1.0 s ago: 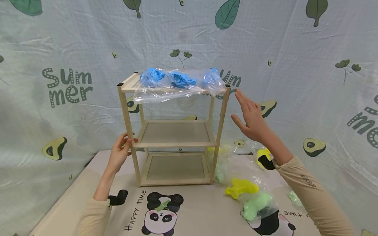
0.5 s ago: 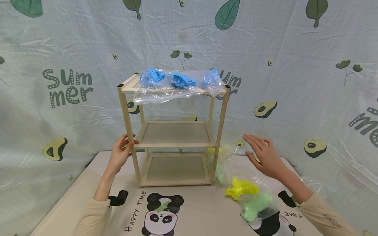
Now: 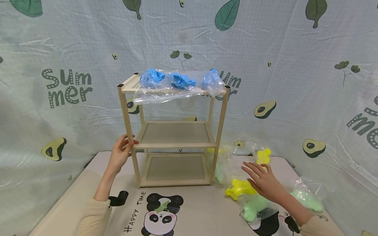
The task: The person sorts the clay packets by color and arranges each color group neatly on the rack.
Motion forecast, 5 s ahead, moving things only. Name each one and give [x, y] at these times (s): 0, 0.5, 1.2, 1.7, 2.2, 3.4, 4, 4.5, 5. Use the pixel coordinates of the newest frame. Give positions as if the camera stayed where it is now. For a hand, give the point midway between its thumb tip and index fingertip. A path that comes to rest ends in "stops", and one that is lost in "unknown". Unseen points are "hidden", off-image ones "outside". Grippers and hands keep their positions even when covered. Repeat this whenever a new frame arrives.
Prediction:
yellow clay packet: [240, 189] [240, 189] [239, 191] [239, 191] [234, 186] [191, 150] [182, 130] stops
right hand: [242, 173] [239, 187] [237, 190] [237, 189] [233, 186] [191, 150] [181, 129] [180, 132] [181, 139]

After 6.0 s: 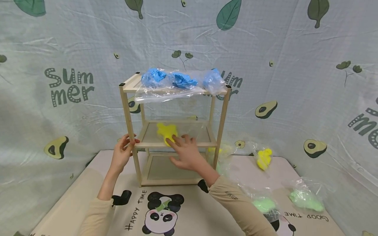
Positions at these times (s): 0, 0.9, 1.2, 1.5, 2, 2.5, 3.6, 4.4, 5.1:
yellow clay packet: [167, 132] [157, 130] stops
yellow clay packet: [264, 158] [264, 158] [264, 158] [264, 158] [264, 158] [264, 158] [263, 159] [261, 159] [261, 165]
right hand: [165, 148] [155, 146] [170, 151] [192, 155] [229, 156] [249, 158] [257, 162] [253, 167] [253, 172]

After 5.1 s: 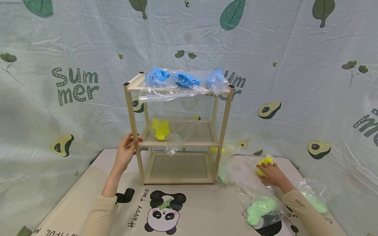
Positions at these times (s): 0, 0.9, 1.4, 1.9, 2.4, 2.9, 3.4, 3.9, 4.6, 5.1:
yellow clay packet: [264, 166] [260, 165] [256, 164] [251, 159] [235, 147] [210, 130] [192, 122] [188, 120] [187, 125] [187, 126]
right hand: [256, 172] [253, 170] [252, 173] [248, 173] [236, 164] [215, 144] [195, 130] [187, 125] [183, 135] [179, 141]

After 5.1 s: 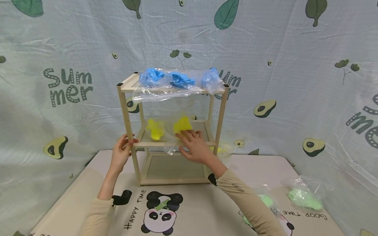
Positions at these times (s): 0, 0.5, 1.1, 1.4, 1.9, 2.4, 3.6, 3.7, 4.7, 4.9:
right hand: [175, 141] [177, 142] [196, 146] [215, 147] [232, 143] [227, 143] [221, 152] [220, 153] [225, 157] [227, 156]

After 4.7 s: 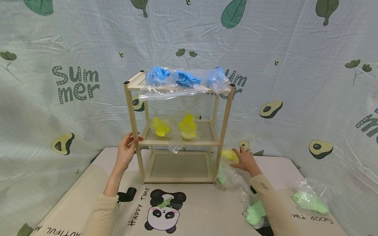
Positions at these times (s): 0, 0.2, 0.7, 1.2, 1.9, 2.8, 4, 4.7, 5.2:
yellow clay packet: [230, 155] [231, 155] [237, 151] [240, 152] [233, 158] [216, 135] [197, 121] [204, 127] [206, 125]
right hand: [229, 157] [231, 156] [236, 154] [238, 155] [232, 161] [218, 142] [193, 123] [199, 142] [203, 136]

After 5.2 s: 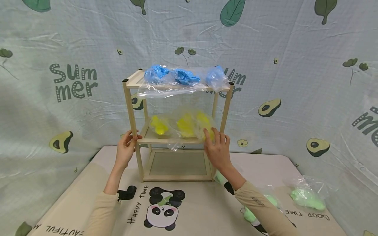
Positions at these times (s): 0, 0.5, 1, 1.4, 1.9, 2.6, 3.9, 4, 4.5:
yellow clay packet: [205, 123] [206, 115] [204, 116] [204, 117] [204, 118] [203, 122] stops
right hand: [202, 135] [201, 123] [198, 123] [197, 127] [195, 133] [204, 146] [262, 187] [263, 190] [260, 199]

